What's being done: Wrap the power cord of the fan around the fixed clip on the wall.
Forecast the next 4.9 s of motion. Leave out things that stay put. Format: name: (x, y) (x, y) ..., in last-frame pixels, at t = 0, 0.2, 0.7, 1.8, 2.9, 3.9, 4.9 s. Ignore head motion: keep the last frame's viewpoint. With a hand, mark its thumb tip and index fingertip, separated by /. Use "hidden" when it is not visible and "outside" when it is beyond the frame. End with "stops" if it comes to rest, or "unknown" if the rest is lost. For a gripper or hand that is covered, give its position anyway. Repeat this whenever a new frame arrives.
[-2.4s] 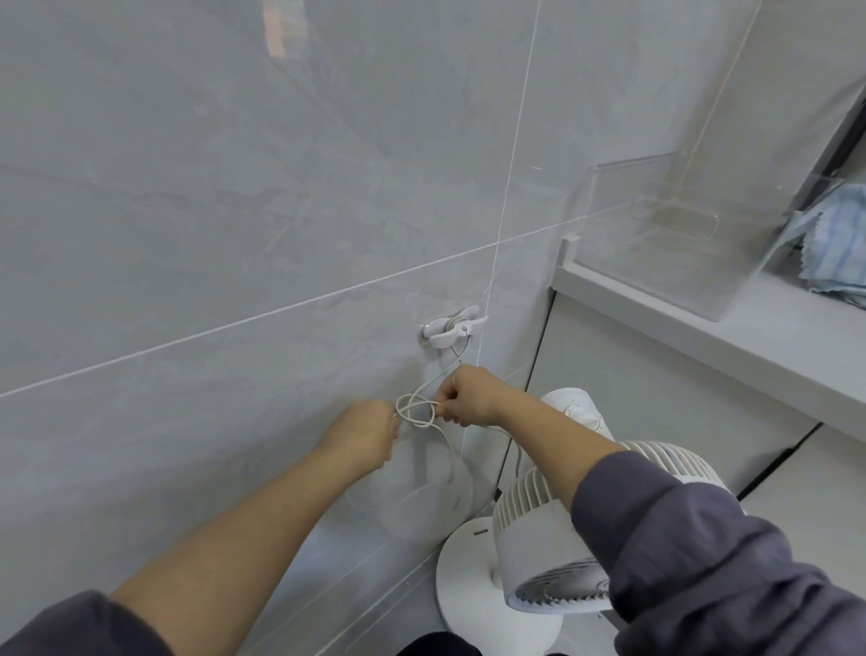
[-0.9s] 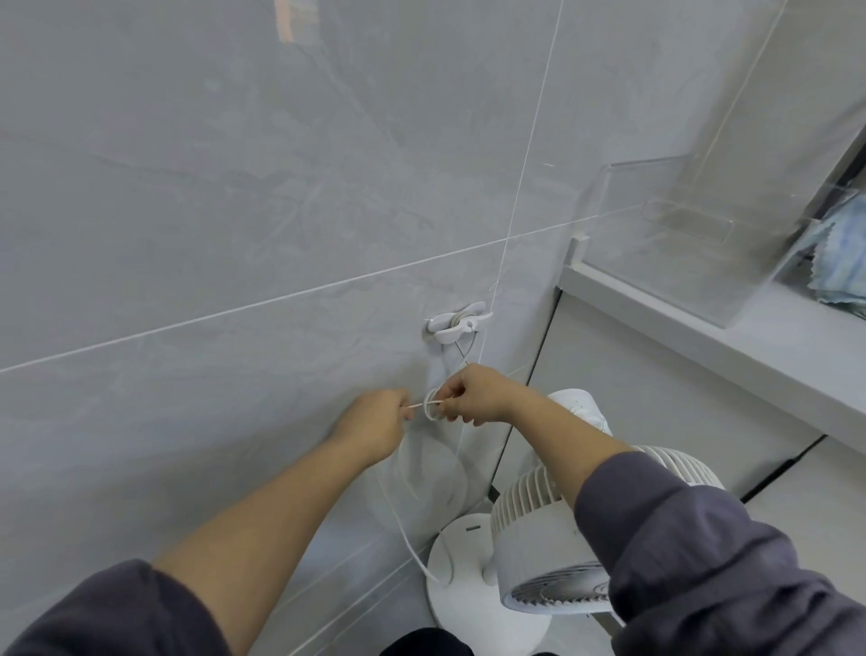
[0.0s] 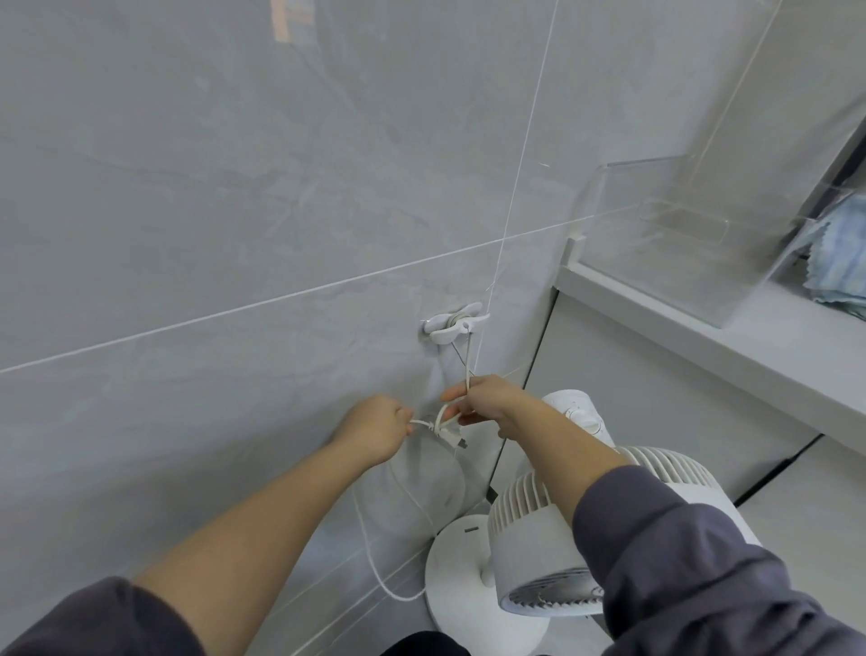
white fan power cord: (436, 426) (437, 418) (448, 418) (437, 431) (445, 428) (451, 410) (454, 415)
left hand: (404, 414)/(400, 436) (401, 405)/(408, 423) (395, 394)/(410, 397) (427, 421)/(432, 433) (407, 413)/(424, 407) (415, 391)/(408, 393) (420, 380)/(427, 378)
right hand: (469, 403)/(445, 403) (468, 401)/(444, 403) (465, 411)/(445, 414) (445, 409)/(447, 413) (474, 408)/(453, 420) (478, 415)/(462, 426) (466, 406)/(451, 417)

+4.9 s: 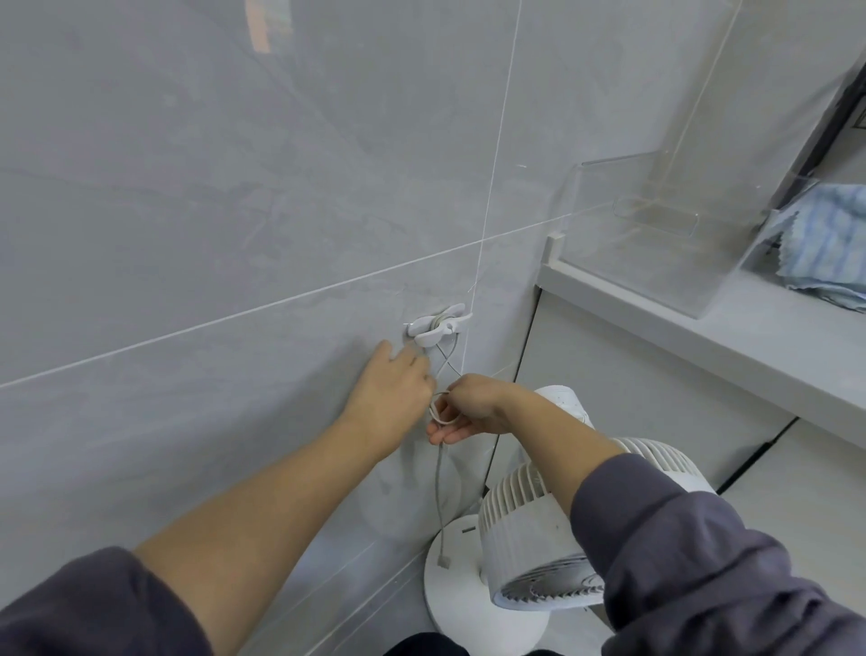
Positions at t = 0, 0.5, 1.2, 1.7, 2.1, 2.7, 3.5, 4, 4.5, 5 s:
white fan power cord: (441, 417) (444, 410) (442, 393) (446, 391) (443, 392) (447, 384) (445, 415) (460, 404) (446, 381) (417, 353)
left hand: (405, 383)/(413, 380) (418, 372)/(428, 360) (378, 377)/(389, 361) (380, 376)/(388, 358) (389, 384)/(396, 375) (420, 356)/(413, 354) (391, 428)/(382, 423) (359, 471)/(361, 463) (445, 398)/(454, 403) (400, 368)/(418, 374)
right hand: (453, 407)/(438, 418) (454, 399)/(436, 412) (464, 400)/(449, 414) (470, 405)/(454, 418) (470, 397)/(450, 409) (474, 409)/(458, 413) (465, 368)/(465, 368) (459, 361)/(456, 362) (447, 362)/(454, 363) (442, 323)/(444, 337)

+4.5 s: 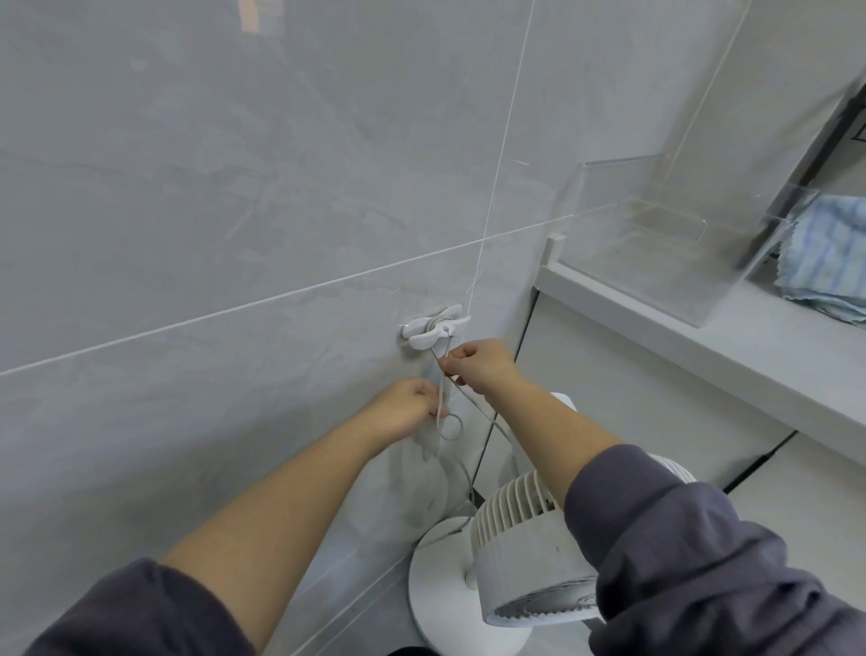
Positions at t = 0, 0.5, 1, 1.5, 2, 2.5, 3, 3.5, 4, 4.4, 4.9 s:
white fan power cord: (441, 385) (411, 356) (428, 327) (410, 304) (441, 317) (458, 325) (469, 333) (475, 341) (441, 376) (424, 362) (405, 355)
left hand: (439, 403)/(449, 409) (393, 371)/(412, 378) (400, 337)/(410, 346) (386, 321)/(397, 339) (422, 344)/(429, 371) (443, 355)/(456, 377) (448, 360)/(465, 377) (452, 363)/(470, 378) (415, 410)/(428, 427) (379, 408)/(393, 423) (372, 376)/(391, 378)
right hand: (442, 366)/(449, 367) (438, 325)/(440, 339) (442, 316)/(462, 343) (426, 300)/(430, 310) (453, 296)/(463, 305) (459, 308)/(467, 308) (456, 317)/(457, 321) (472, 315)/(466, 323) (448, 363)/(450, 356) (454, 339)/(460, 330) (428, 323)/(430, 327)

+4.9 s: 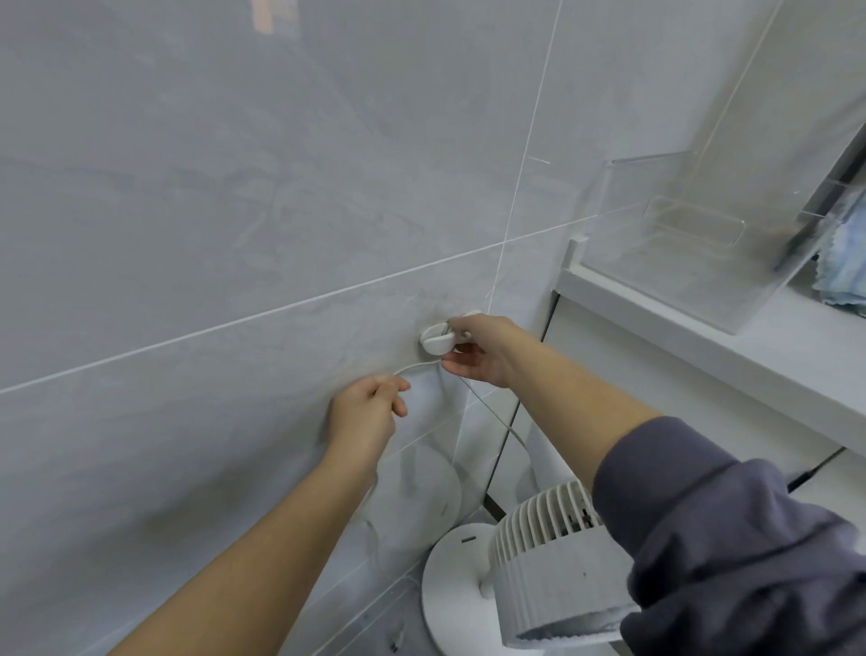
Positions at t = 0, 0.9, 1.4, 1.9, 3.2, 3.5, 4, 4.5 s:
white fan power cord: (422, 364) (429, 340) (408, 335) (434, 321) (483, 329) (494, 332) (494, 348) (470, 371)
left hand: (389, 385)/(408, 388) (399, 344)/(421, 341) (389, 348)/(407, 357) (402, 362)/(417, 387) (462, 356)/(474, 365) (469, 360)/(484, 374) (478, 374)/(494, 388) (447, 398)/(458, 406)
right hand: (446, 329)/(447, 333) (451, 338)/(449, 342) (415, 329)/(435, 331) (459, 299)/(470, 315) (476, 306)/(481, 316) (487, 314)/(476, 317) (489, 326)/(488, 327) (487, 351)/(480, 352)

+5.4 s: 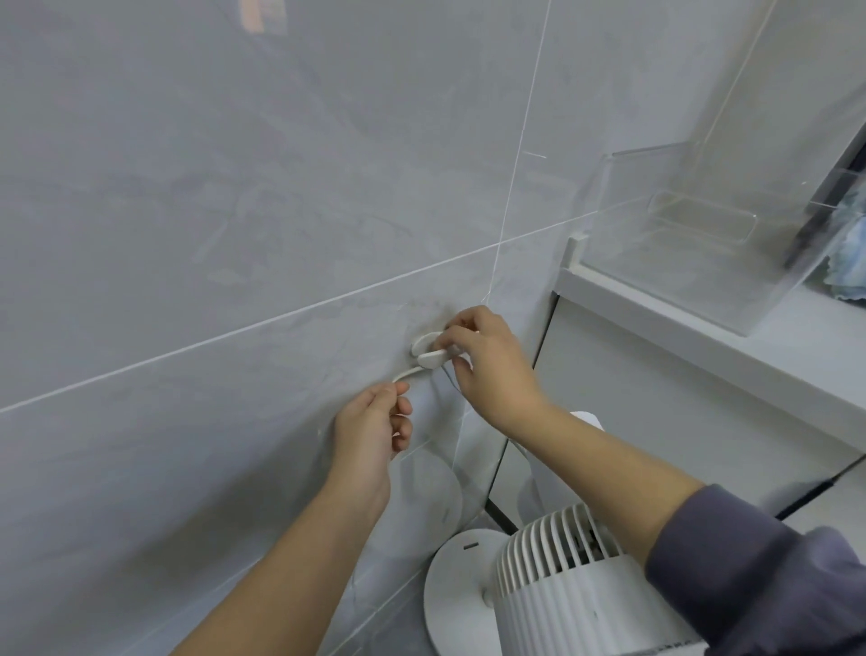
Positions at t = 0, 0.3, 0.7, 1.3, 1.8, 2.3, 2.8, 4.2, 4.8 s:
white fan power cord: (411, 371) (407, 357) (407, 360) (437, 326) (470, 338) (481, 341) (475, 367) (439, 375) (418, 373)
left hand: (389, 391)/(407, 388) (393, 371)/(412, 371) (386, 366)/(407, 384) (399, 389)/(420, 415) (439, 390)/(457, 402) (455, 386)/(469, 388) (445, 411)/(446, 427) (405, 403)/(425, 416) (396, 387)/(416, 392)
right hand: (460, 355)/(439, 346) (449, 361)/(436, 352) (411, 355)/(443, 350) (465, 303)/(467, 309) (475, 307)/(477, 312) (492, 321)/(487, 323) (498, 344)/(477, 353) (474, 321)/(458, 353) (445, 353)/(443, 353)

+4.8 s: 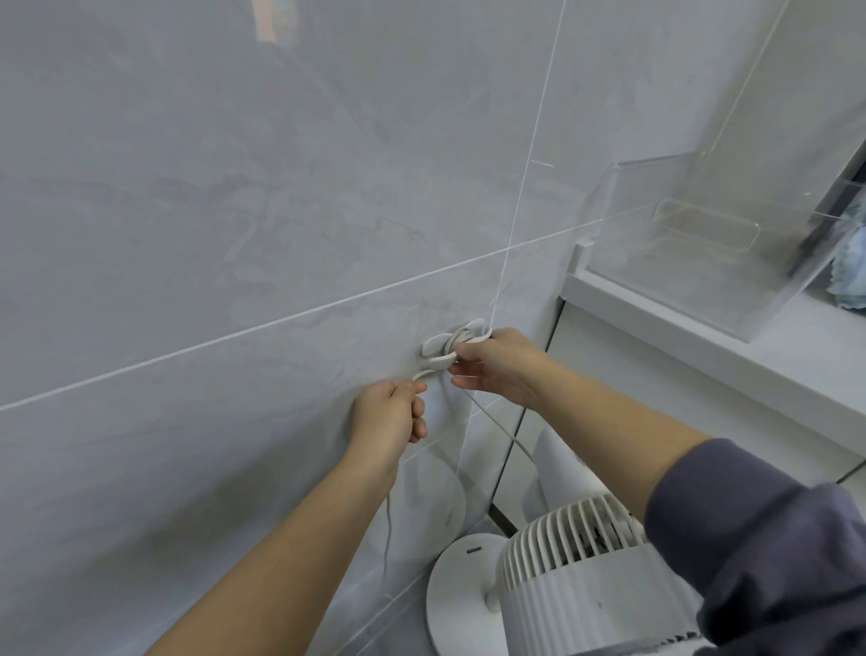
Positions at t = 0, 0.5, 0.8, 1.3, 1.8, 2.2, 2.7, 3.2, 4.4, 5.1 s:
white fan power cord: (428, 372) (445, 353) (432, 354) (419, 335) (428, 333) (455, 346) (483, 355) (482, 370) (468, 375) (445, 371)
left hand: (406, 386)/(426, 390) (402, 366)/(429, 369) (397, 364)/(414, 380) (393, 359)/(405, 383) (393, 381)/(411, 404) (414, 391)/(437, 401) (441, 388)/(462, 392) (442, 395)/(462, 401) (459, 401)/(471, 412) (408, 404)/(428, 406)
right hand: (453, 353)/(452, 354) (461, 356)/(455, 353) (458, 336)/(467, 314) (438, 322)/(458, 320) (467, 311)/(471, 315) (493, 312)/(482, 317) (511, 330)/(488, 329) (505, 333)/(484, 333) (477, 364)/(464, 349) (466, 357)/(462, 349)

